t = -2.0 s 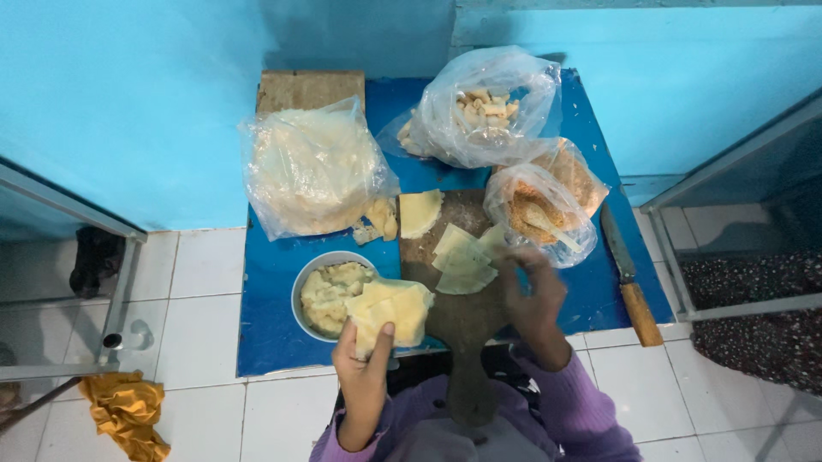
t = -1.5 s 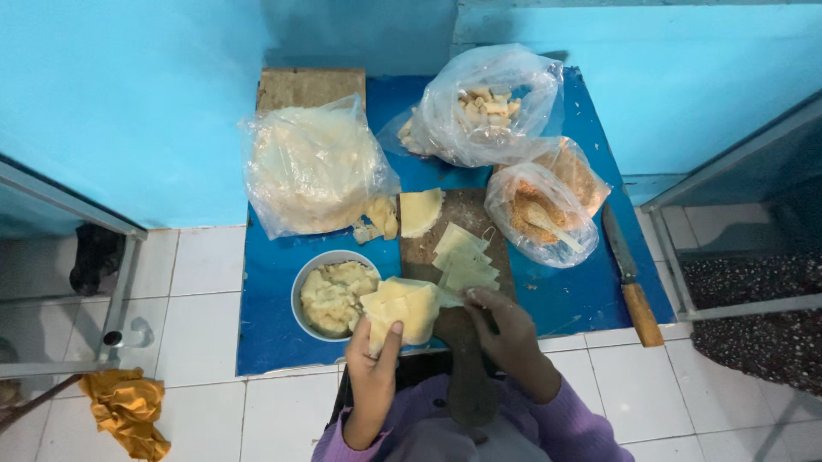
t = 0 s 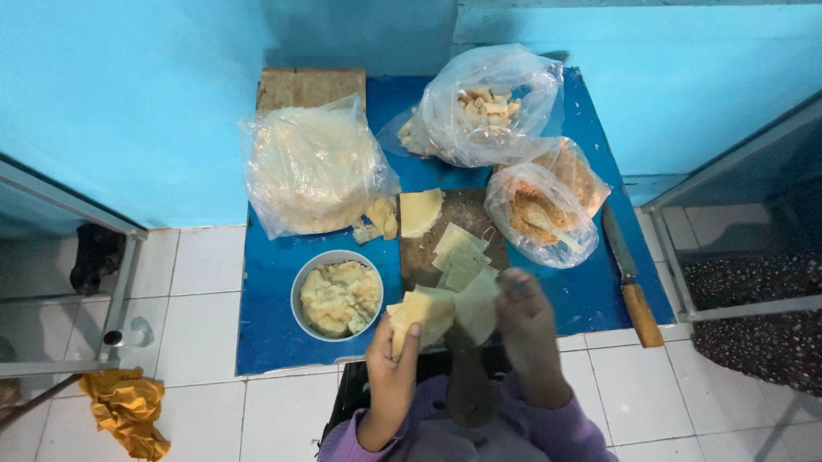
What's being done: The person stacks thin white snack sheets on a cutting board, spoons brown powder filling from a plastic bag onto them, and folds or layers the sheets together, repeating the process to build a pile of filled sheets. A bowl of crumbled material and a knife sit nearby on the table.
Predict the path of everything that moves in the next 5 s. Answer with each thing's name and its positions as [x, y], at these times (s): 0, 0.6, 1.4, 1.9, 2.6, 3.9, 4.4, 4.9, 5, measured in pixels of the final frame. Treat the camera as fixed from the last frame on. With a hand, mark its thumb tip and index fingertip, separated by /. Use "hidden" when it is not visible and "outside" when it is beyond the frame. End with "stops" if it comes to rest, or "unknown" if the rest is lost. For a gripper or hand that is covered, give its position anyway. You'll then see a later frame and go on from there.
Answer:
stack of thin wrapper sheets: [420, 318] [395, 314] [427, 330] [391, 324] [397, 324] [429, 210] stops
thin wrapper sheet: [477, 304] [462, 295] [469, 287] stops
left hand: [415, 330]/[410, 307] [387, 328]/[385, 307] [425, 339]/[424, 320] [380, 334]/[383, 317] [388, 334]/[388, 316] [383, 321]/[301, 263] stops
right hand: [498, 299]/[508, 281] [470, 323]/[476, 315] [485, 307]/[494, 285] [481, 339]/[471, 323] [470, 343]/[475, 333] [379, 307]/[351, 293] [402, 308]/[391, 317] stops

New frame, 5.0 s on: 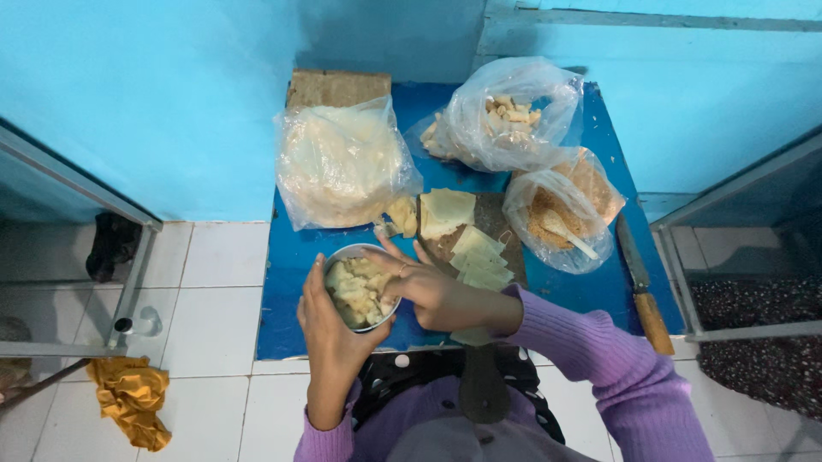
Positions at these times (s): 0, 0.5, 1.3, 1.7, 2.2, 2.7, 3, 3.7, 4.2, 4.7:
thin wrapper sheet: [475, 330] [475, 330] [483, 325] [482, 325] [485, 323] [489, 322] [486, 322] [498, 318] stops
left hand: [392, 318]/[316, 258] [392, 316]/[331, 275] [456, 338]/[457, 312] [447, 332]/[453, 308] [446, 330]/[452, 305] [446, 330]/[453, 305] [446, 331]/[452, 305] [461, 331]/[463, 307] stops
right hand: [418, 307]/[397, 313] [476, 301]/[443, 288] [507, 311]/[515, 289] [505, 319]/[514, 296] [505, 315]/[513, 298] [500, 321]/[508, 297] [490, 322]/[499, 300] [479, 330]/[476, 294] [482, 318]/[490, 283] [487, 335]/[475, 296]

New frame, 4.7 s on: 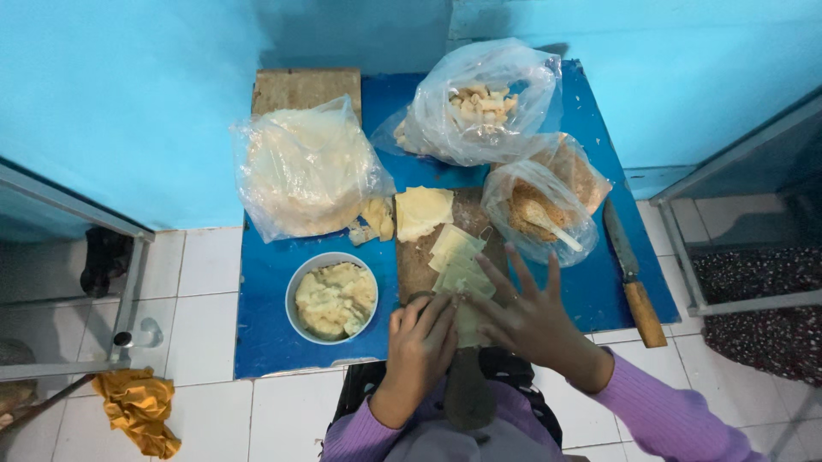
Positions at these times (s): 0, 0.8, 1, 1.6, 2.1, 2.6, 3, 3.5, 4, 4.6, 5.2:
white plastic spoon: [554, 227] [554, 227] [554, 227] [554, 227] [554, 227] [554, 227] [544, 225] [548, 219] [548, 220] [548, 250] [486, 330]
left hand: [452, 326]/[452, 303] [453, 330]/[453, 308] [455, 329]/[455, 308] [464, 336]/[462, 301] [462, 334]/[460, 303] [455, 325]/[453, 301] [449, 320]/[451, 295] [443, 331]/[429, 308] [449, 340]/[431, 335] [442, 337]/[429, 332] [440, 325]/[432, 321]
right hand: [479, 331]/[465, 293] [481, 306]/[456, 259] [477, 301]/[454, 251] [475, 289]/[457, 232] [473, 271]/[457, 221] [470, 270]/[462, 234] [548, 242]/[561, 219] [567, 225]/[579, 203] [572, 221]/[584, 202] [589, 253]/[606, 232] [533, 359]/[527, 351]

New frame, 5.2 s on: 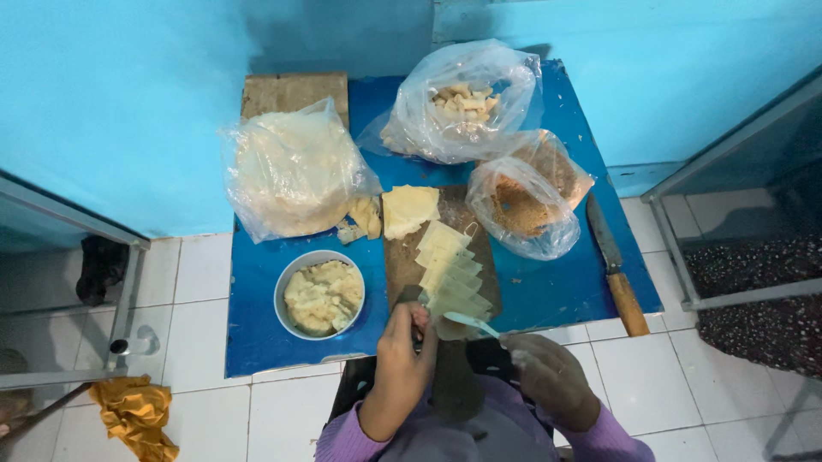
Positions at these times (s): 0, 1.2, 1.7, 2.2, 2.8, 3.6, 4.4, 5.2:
white plastic spoon: [473, 323] [531, 243] [481, 316] [551, 233] [530, 217] stops
left hand: [432, 322]/[423, 318] [432, 329]/[422, 324] [432, 327]/[419, 322] [439, 325]/[428, 321] [448, 335]/[448, 323] [447, 336]/[448, 318] [450, 352]/[450, 326] [444, 337]/[449, 319]
right hand: [523, 353]/[517, 345] [574, 243]/[592, 221] [525, 337]/[530, 332] [579, 251]/[595, 242] [486, 322]/[504, 288] [462, 330]/[481, 307] [473, 332]/[479, 307] [467, 330]/[464, 307]

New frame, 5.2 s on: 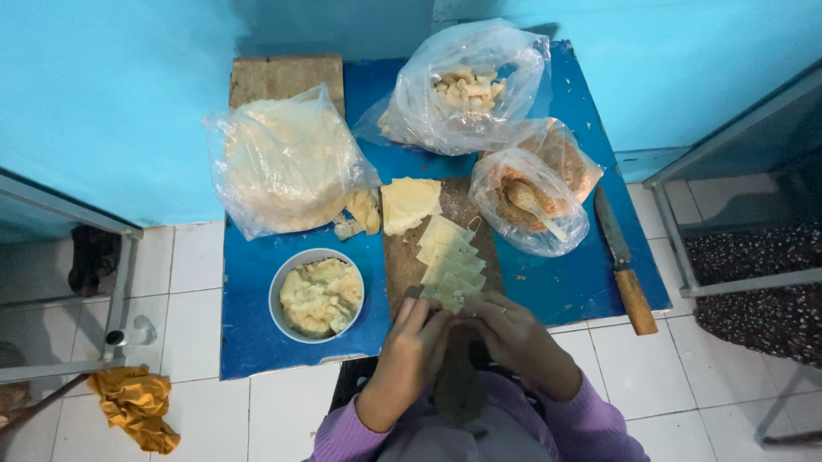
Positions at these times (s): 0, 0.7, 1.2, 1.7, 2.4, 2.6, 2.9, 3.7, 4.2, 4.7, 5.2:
white plastic spoon: [537, 210] [537, 210] [537, 210] [537, 210] [537, 210] [537, 210] [537, 210] [534, 202] [538, 215] [477, 299] [472, 309]
thin wrapper sheet: [457, 308] [455, 300] [449, 296] [436, 282] [467, 293] [493, 271] [520, 95] hidden hidden hidden hidden
thin wrapper sheet: [450, 295] [450, 295] [450, 295] [450, 295] [450, 295] [450, 295] [450, 295] [450, 295] [450, 295] [465, 315] [467, 313]
left hand: [446, 332]/[451, 315] [439, 318]/[448, 302] [440, 309]/[439, 297] [435, 304]/[421, 266] [458, 306]/[434, 260] [436, 304]/[415, 264] [430, 302]/[408, 266] [444, 310]/[436, 299] [437, 311]/[428, 291] [431, 308]/[422, 291] [438, 308]/[429, 296]
right hand: [468, 325]/[466, 303] [467, 306]/[463, 285] [466, 304]/[456, 290] [455, 292]/[449, 272] [479, 300]/[480, 253] [503, 280]/[514, 224] [557, 153]/[597, 92] [548, 213]/[564, 190] [577, 226]/[601, 206] [520, 320]/[531, 312] [518, 351]/[521, 345]

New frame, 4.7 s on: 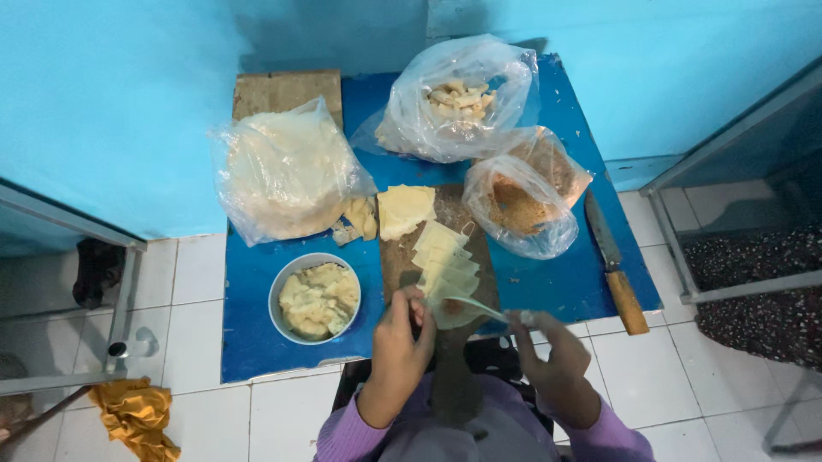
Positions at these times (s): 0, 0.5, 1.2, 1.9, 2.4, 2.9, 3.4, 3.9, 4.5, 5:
white plastic spoon: [474, 304] [468, 314] [529, 211] [479, 306] [551, 236] [543, 235] stops
left hand: [429, 313]/[420, 296] [435, 313]/[426, 301] [436, 317]/[429, 305] [434, 317]/[427, 304] [438, 317]/[433, 305] [441, 324]/[440, 314] [444, 327]/[447, 309] [444, 335]/[446, 315] [443, 322]/[446, 310] [445, 323]/[446, 310]
right hand: [517, 324]/[527, 315] [515, 355]/[517, 348] [555, 214]/[576, 195] [517, 327]/[528, 323] [581, 253]/[597, 252] [481, 320]/[499, 287] [465, 320]/[483, 297] [470, 336]/[473, 310] [465, 316]/[466, 300] [461, 316]/[460, 298]

